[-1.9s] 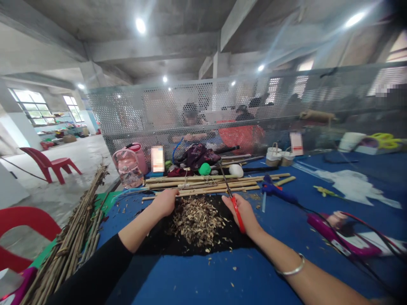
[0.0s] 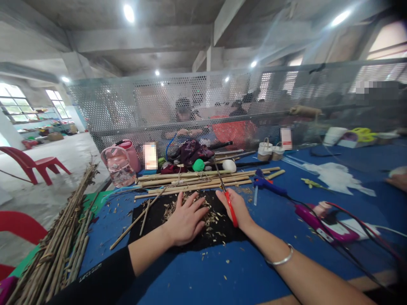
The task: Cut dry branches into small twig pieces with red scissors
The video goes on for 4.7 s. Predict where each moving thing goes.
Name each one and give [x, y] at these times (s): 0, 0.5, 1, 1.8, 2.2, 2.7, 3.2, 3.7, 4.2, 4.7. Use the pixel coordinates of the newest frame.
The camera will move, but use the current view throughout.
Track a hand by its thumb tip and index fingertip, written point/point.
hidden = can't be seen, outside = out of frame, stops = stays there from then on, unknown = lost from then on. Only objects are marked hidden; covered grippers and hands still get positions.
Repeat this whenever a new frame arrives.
red-handled scissors: [227, 197] [228, 197] [229, 196] [228, 197] [227, 196] [227, 197] [227, 198] [209, 201] [201, 216] [216, 210]
short dry twig: [145, 218] [145, 218] [145, 218] [145, 218] [145, 218] [137, 224] [133, 228] outside outside outside
left hand: [206, 226]/[211, 211] [209, 220]/[208, 221] [213, 221]/[208, 219] [205, 202]/[204, 203] [190, 195]/[195, 194] [180, 190]/[177, 197] [150, 214]/[148, 210] [185, 207]/[186, 200] [191, 218]/[191, 210] [173, 211]/[175, 203]
right hand: [217, 193]/[222, 199] [219, 190]/[225, 200] [218, 190]/[225, 199] [217, 192]/[224, 199] [217, 192]/[223, 199] [217, 193]/[223, 200] [219, 196]/[223, 200] [200, 198]/[209, 197] [196, 219]/[203, 207] [208, 208]/[215, 208]

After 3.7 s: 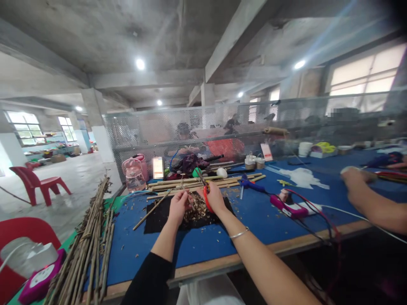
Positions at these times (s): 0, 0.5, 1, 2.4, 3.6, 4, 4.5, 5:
red-handled scissors: [205, 191] [201, 203] [210, 197] [197, 202] [200, 205] [197, 203] stops
short dry twig: [186, 194] [193, 204] [179, 198] [191, 203] [188, 208] [185, 206] [184, 208] [181, 208]
left hand: [189, 191]/[189, 191] [193, 199]/[193, 197] [181, 193]/[182, 192] [197, 206]/[194, 194] [197, 208]/[195, 197] [194, 208]/[193, 196] [194, 203]/[196, 202] [194, 201]/[196, 202]
right hand: [199, 188]/[205, 189] [197, 204]/[202, 197] [205, 194]/[210, 197] [193, 207]/[199, 200] [194, 207]/[201, 207] [192, 208]/[198, 203] [192, 210]/[200, 206] [190, 213]/[198, 204]

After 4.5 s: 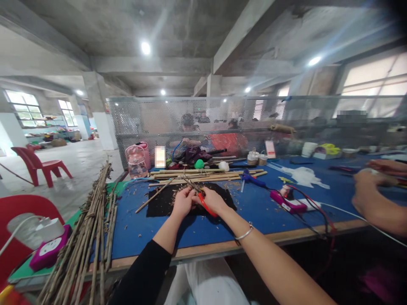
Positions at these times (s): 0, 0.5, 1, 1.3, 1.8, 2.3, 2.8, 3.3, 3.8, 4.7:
left hand: [197, 193]/[198, 191] [197, 190]/[198, 192] [196, 192]/[199, 193] [197, 194]/[199, 195] [196, 192]/[196, 195] [197, 193]/[198, 196] [198, 193]/[200, 195] [197, 191]/[197, 197] [197, 192]/[196, 198] [196, 192]/[195, 200]

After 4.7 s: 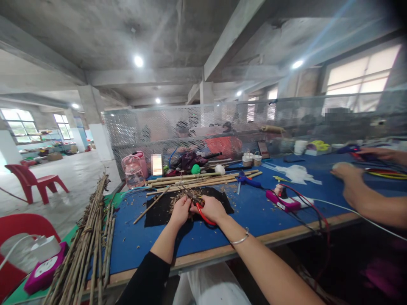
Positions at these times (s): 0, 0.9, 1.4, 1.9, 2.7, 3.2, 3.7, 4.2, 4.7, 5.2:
left hand: [192, 198]/[192, 205] [194, 199]/[193, 205] [192, 196]/[191, 194] [194, 197]/[196, 198] [194, 197]/[195, 200] [196, 200]/[197, 201] [194, 198]/[195, 199] [193, 199]/[194, 199] [193, 198]/[194, 200] [195, 200]/[195, 203]

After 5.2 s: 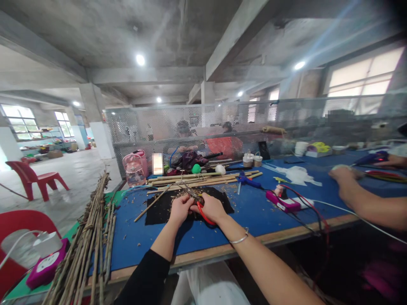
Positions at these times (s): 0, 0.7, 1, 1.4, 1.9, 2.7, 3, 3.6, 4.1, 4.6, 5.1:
left hand: [196, 199]/[196, 202] [192, 197]/[194, 199] [193, 197]/[194, 201] [192, 196]/[193, 200] [193, 197]/[192, 204] [194, 198]/[193, 198] [194, 198]/[195, 199] [194, 198]/[194, 203] [193, 198]/[193, 200] [194, 198]/[192, 197] [193, 197]/[189, 197]

